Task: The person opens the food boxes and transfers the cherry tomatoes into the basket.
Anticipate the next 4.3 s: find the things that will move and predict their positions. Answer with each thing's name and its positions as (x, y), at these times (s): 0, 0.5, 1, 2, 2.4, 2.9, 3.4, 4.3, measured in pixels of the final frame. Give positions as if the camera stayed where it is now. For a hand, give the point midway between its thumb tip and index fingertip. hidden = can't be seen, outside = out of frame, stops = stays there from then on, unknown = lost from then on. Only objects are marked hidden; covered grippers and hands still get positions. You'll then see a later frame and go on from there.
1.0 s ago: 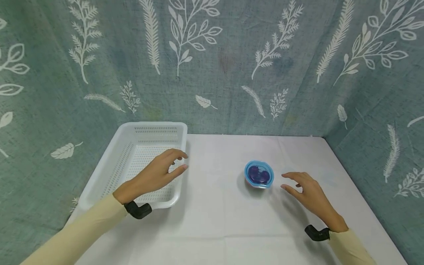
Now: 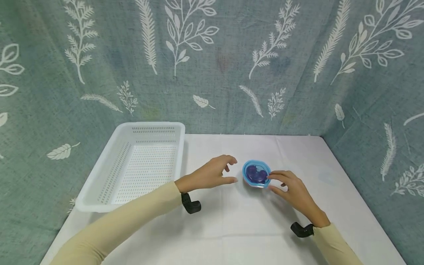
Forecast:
left hand: (229, 171) (239, 172) (245, 174) stops

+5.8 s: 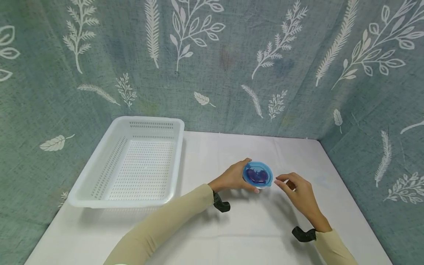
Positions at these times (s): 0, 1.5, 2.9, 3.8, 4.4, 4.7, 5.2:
blue plastic lid: (258, 174) (259, 174) (289, 165) (291, 168) stops
right hand: (268, 181) (261, 185) (289, 176) (290, 177) (291, 178) (292, 176) (282, 175)

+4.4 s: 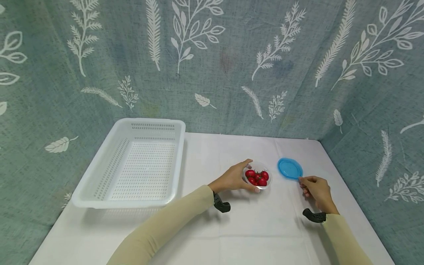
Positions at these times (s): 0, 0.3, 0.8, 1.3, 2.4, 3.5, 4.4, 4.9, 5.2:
left hand: (248, 174) (248, 174) (248, 174) (248, 174) (248, 174) (253, 166) (252, 182) (256, 182) (256, 181)
right hand: (291, 178) (293, 176) (282, 175) (269, 176) (259, 176) stops

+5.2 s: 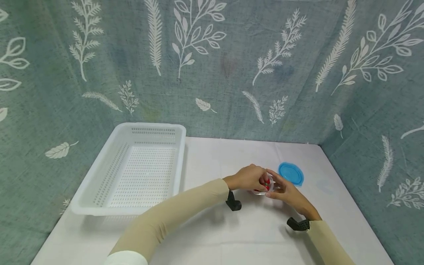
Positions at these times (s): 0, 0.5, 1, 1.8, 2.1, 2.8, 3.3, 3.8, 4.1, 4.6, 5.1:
red cherry tomato: hidden hidden hidden (246, 166) (234, 158) (196, 145) (169, 141) (154, 141) (146, 144) (138, 147) (141, 153)
left hand: (258, 186) (257, 186) (258, 187) (239, 168) (227, 161) (191, 147) (165, 142) (150, 142) (142, 145) (134, 149) (133, 153)

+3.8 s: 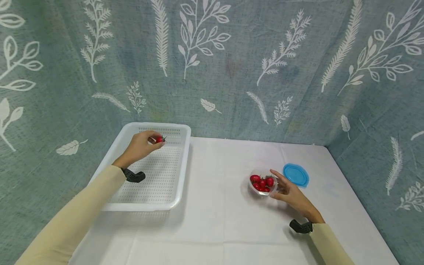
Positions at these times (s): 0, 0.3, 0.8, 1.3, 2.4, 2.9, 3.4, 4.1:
red cherry tomato: (160, 140) (152, 142) (144, 146) (147, 151) (140, 148) stops
left hand: (156, 141) (148, 144) (140, 148) (140, 152) (181, 141) (202, 151) (228, 159) (258, 179)

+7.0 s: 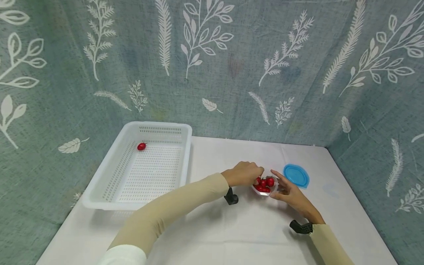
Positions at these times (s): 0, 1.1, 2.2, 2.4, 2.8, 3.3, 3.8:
red cherry tomato: (257, 180) (260, 175) (239, 155) (232, 150) (218, 145) (194, 138) (174, 137)
left hand: (249, 180) (252, 177) (234, 158) (227, 154) (212, 149) (190, 139) (169, 139)

